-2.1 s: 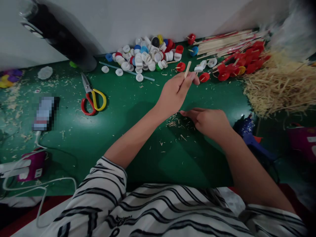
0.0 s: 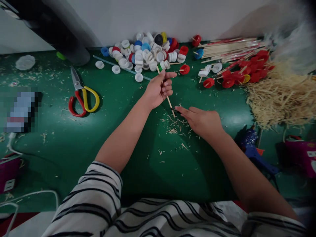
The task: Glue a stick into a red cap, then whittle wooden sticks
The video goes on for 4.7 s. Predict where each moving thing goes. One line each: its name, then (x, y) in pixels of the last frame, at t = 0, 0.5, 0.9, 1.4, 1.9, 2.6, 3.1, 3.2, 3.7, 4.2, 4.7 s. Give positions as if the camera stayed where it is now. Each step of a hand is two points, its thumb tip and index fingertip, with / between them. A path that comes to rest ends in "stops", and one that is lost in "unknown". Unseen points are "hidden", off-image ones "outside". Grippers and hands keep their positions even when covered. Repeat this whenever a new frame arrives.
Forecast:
small dark knife: (177, 111) (179, 115) (176, 113) (178, 119) (175, 113) (175, 117) (176, 118) (174, 117) (172, 118) (174, 120) (172, 115)
left hand: (163, 64)/(173, 75) (164, 65)/(171, 77) (164, 64)/(170, 77) (165, 64)/(169, 78) (164, 63)/(168, 77) (166, 65)/(169, 79) (166, 66)/(167, 78) (165, 65)/(166, 78) (165, 66)/(165, 78) (159, 62)/(156, 80) (160, 62)/(161, 78)
right hand: (184, 114)/(176, 106) (186, 119)/(179, 111) (185, 118)/(176, 109) (185, 123)/(177, 116) (182, 117)/(176, 109) (183, 122)/(176, 114) (183, 123)/(176, 115) (182, 122)/(175, 114) (181, 124)/(174, 116) (181, 124)/(175, 116) (176, 119)/(172, 112)

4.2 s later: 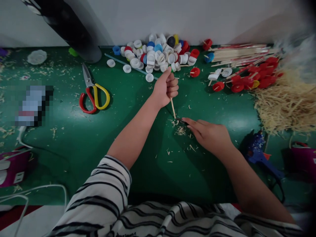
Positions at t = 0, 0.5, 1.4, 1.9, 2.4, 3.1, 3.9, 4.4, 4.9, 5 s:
small dark knife: (182, 121) (180, 116) (178, 117) (179, 123) (179, 116) (179, 123) (178, 117) (180, 123) (178, 116) (178, 116)
right hand: (189, 126)/(183, 117) (185, 120)/(180, 113) (184, 119)/(179, 117) (186, 125)/(178, 122) (184, 117)/(178, 114) (187, 124)/(179, 121) (185, 119)/(178, 116) (187, 126)/(179, 122) (185, 118)/(177, 115) (184, 118)/(177, 115)

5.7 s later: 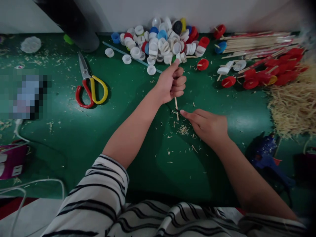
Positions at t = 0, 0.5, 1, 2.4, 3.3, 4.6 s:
small dark knife: (182, 113) (181, 116) (182, 122) (185, 117) (181, 113) (182, 114)
right hand: (189, 115)/(181, 112) (187, 119)/(181, 116) (190, 124)/(181, 121) (191, 120)/(185, 117) (188, 117)/(181, 113) (188, 117)/(182, 115)

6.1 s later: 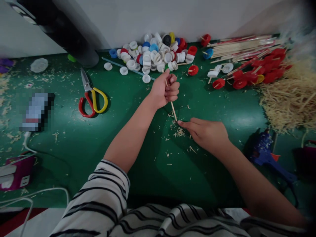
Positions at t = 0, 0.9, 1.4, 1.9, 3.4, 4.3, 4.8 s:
left hand: (170, 66)/(171, 82) (173, 72)/(163, 84) (170, 66)/(163, 84) (171, 64)/(164, 84) (170, 65)/(165, 83) (168, 62)/(170, 81) (166, 63)/(172, 80)

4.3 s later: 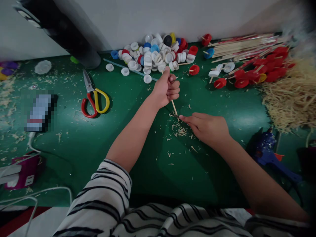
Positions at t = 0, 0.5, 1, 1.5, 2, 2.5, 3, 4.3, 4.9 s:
small dark knife: (181, 118) (182, 118) (180, 118) (182, 122) (183, 125) (182, 116) (179, 117) (182, 116) (184, 120)
right hand: (187, 120)/(182, 119) (188, 121)/(182, 118) (186, 120)/(181, 119) (188, 124)/(182, 122) (190, 127)/(184, 125) (186, 119)/(182, 117) (184, 119)/(181, 118) (187, 119)/(182, 116) (189, 123)/(184, 121)

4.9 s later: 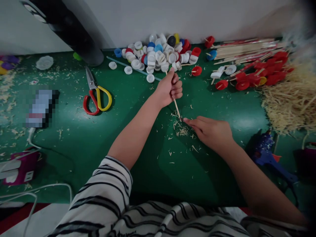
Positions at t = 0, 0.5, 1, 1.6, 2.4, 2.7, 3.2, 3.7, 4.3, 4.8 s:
small dark knife: (185, 120) (186, 121) (185, 118) (188, 123) (187, 122) (184, 115) (185, 118) (186, 116) (187, 119) (187, 114)

